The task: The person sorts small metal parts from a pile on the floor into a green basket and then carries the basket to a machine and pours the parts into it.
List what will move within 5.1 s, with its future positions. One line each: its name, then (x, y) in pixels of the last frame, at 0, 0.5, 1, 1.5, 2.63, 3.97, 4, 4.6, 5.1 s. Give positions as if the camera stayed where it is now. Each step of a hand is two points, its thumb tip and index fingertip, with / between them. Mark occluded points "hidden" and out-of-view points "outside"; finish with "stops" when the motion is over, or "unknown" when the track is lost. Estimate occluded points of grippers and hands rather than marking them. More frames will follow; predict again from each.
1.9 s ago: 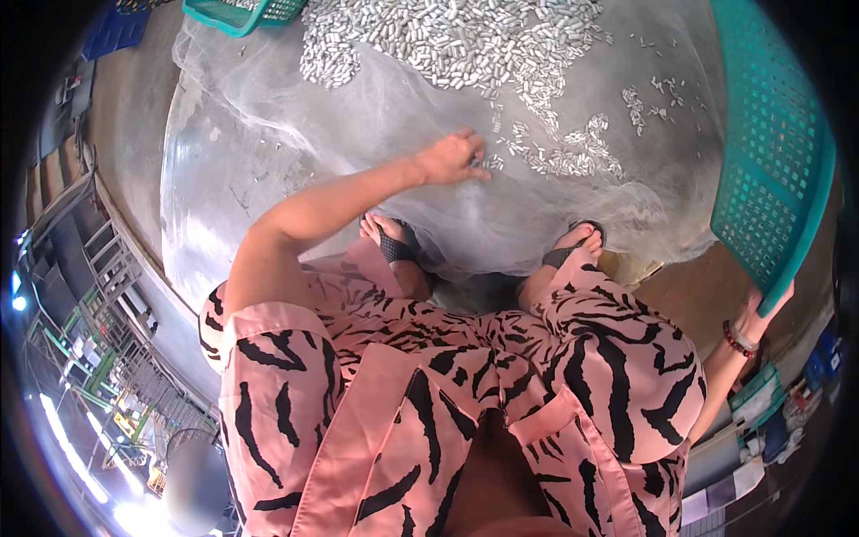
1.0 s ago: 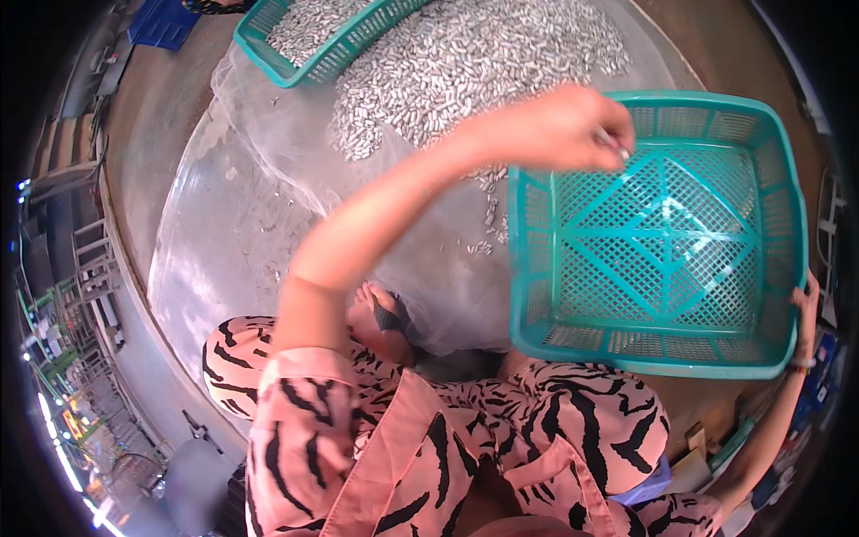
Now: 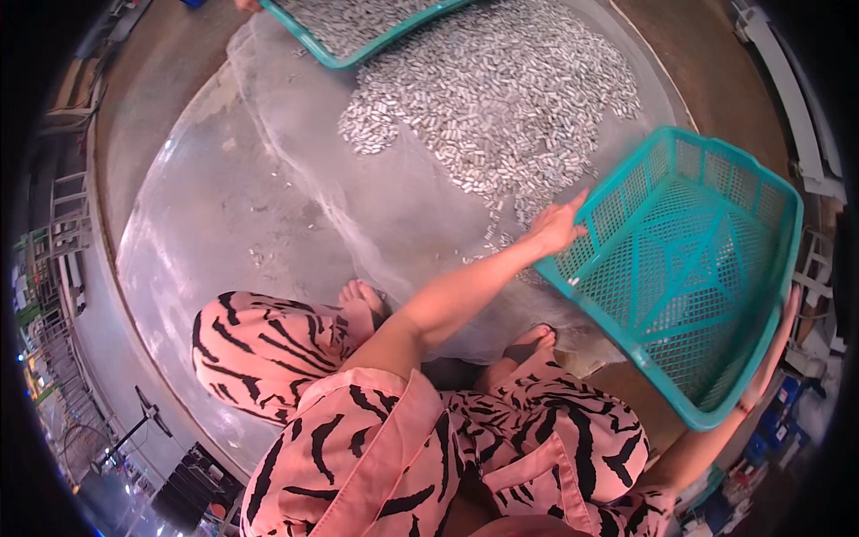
green plastic basket: (682, 268) (640, 225) (602, 221) (614, 211) (629, 213) (628, 201) (626, 204) (614, 217) (617, 217)
batch of small silver metal parts: (490, 107) (490, 107) (490, 107) (490, 107) (531, 150) (532, 157) (532, 159) (523, 151) (543, 158)
left hand: (583, 229)/(578, 185) (539, 214)/(540, 176) (483, 179)/(485, 170) (363, 67)/(351, 50) (613, 184)/(615, 169) (601, 140)/(595, 133) (607, 150)/(602, 139) (371, 83)/(365, 66) (493, 97)/(505, 86)
right hand: (776, 313)/(776, 283) (733, 173)/(731, 156) (694, 173)/(722, 152) (720, 229)/(733, 196) (719, 208)/(737, 182) (717, 200)/(736, 179) (717, 200)/(736, 177) (724, 206)/(737, 179) (735, 234)/(744, 211)

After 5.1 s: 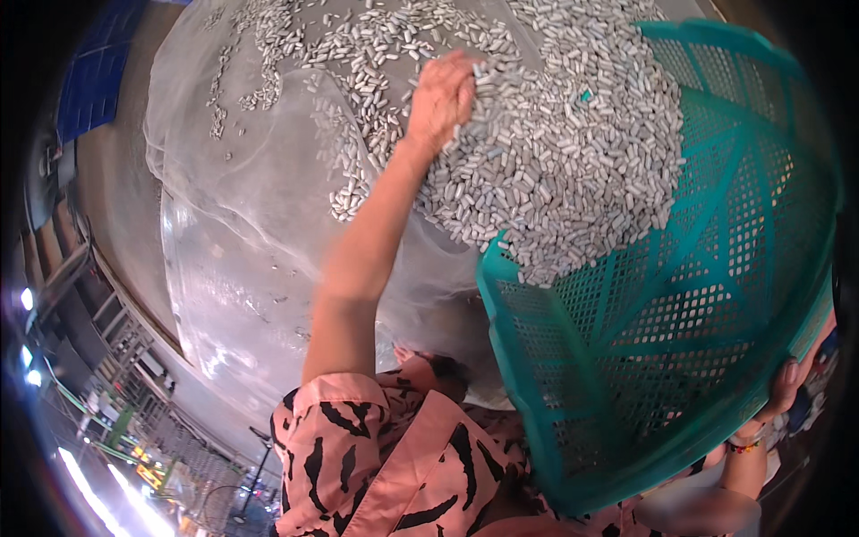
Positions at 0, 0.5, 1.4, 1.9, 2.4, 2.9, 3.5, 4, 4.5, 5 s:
green plastic basket: (671, 275) (679, 297) (723, 262) (684, 309) (686, 244) (647, 192) (638, 289) (637, 235) (672, 246) (721, 295)
batch of small silver metal parts: (564, 168) (572, 173) (556, 170) (579, 179) (590, 207) (558, 166) (608, 200) (629, 208) (663, 232) (668, 220)
left hand: (469, 82)/(478, 61) (597, 151)/(593, 121) outside (600, 112)/(605, 110) (611, 308)/(619, 251) (527, 283)/(524, 271) (486, 362)/(467, 332) (462, 281)/(447, 239) (537, 154)/(528, 114) (669, 254)/(682, 212)
right hand: (800, 365)/(826, 274) (795, 315)/(826, 232) (784, 395)/(821, 298) (800, 316)/(832, 234) unknown

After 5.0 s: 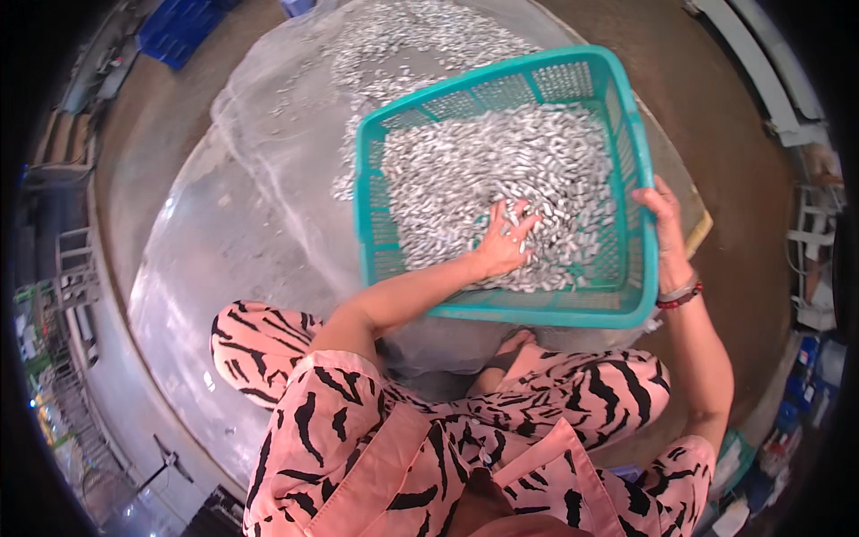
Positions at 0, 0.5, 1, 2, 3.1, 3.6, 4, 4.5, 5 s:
green plastic basket: (507, 191) (517, 206) (522, 205) (530, 202) (522, 211) (511, 214) (507, 203) (500, 218) (507, 219)
left hand: (528, 246)/(533, 212) (460, 184)/(464, 160) (579, 211)/(595, 196) (593, 200)/(606, 180) (475, 162)/(489, 139) (551, 277)/(564, 252) (514, 157)/(529, 141) (498, 221)/(491, 197) (481, 158)/(498, 145)
right hand: (637, 192)/(630, 185) (643, 231)/(636, 215) (639, 242)/(632, 218) (639, 246)/(633, 229) (642, 241)/(636, 230) (641, 244)/(638, 220) (642, 241)/(634, 215) (639, 236)/(634, 219) (635, 251)/(630, 237)

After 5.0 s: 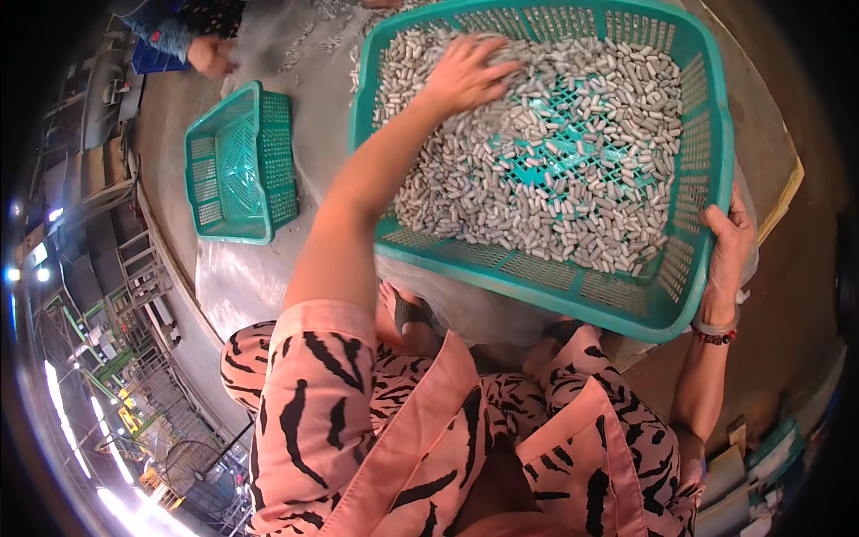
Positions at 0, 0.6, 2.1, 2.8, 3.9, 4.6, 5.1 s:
batch of small silver metal parts: (534, 145) (527, 144) (539, 155) (543, 153) stops
left hand: (508, 84)/(525, 67) (651, 152)/(664, 131) (516, 163)/(505, 131) (500, 107)/(502, 78) (527, 115)/(508, 116) (460, 83)/(452, 72) (579, 109)/(592, 86)
right hand: (709, 209)/(703, 188) (718, 211)/(716, 169) (718, 207)/(708, 166) (718, 212)/(712, 176) stops

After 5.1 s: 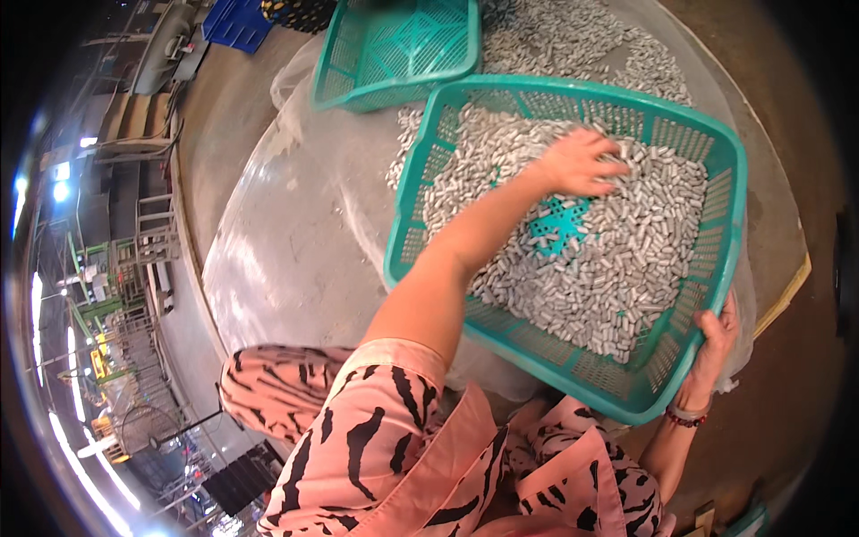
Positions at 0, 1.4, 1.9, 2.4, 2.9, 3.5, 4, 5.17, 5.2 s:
green plastic basket: (570, 239) (567, 247) (571, 254) (567, 253) (565, 250) (564, 259) (565, 255) stops
left hand: (603, 189)/(619, 170) (495, 249)/(504, 211) (653, 282)/(675, 288) (487, 226)/(498, 199) (617, 292)/(590, 240) (516, 194)/(536, 175) (567, 298)/(575, 256) (557, 178)/(576, 168) (549, 171)/(570, 158)

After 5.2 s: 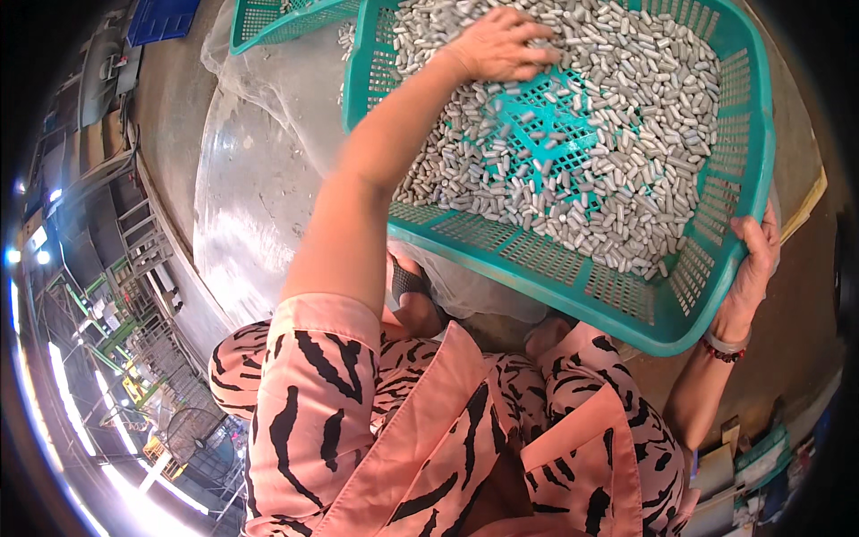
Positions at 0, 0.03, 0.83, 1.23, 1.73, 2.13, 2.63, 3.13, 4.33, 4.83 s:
green plastic basket: (561, 148) (560, 147) (557, 136) (562, 156) (552, 144) (558, 133) (564, 134) (578, 123) (562, 137) (554, 142)
batch of small silver metal parts: (557, 128) (556, 127) (548, 116) (562, 136) (549, 122) (549, 114) (560, 119) (563, 110) (557, 126) (547, 122)
left hand: (530, 65)/(550, 52) (518, 59)/(540, 42) (570, 182)/(588, 155) (598, 59)/(617, 35) (470, 115)/(446, 94) (652, 174)/(685, 158) (500, 56)/(487, 30) (652, 189)/(679, 169) (543, 51)/(567, 30) (540, 151)/(537, 119)
right hand: (741, 213)/(736, 179) (740, 213)/(736, 179) (738, 209)/(733, 170) (742, 212)/(739, 176) (739, 206)/(736, 169) (740, 220)/(740, 180) (741, 214)/(739, 186) (735, 218)/(731, 197) (737, 220)/(735, 178) (738, 208)/(735, 179)

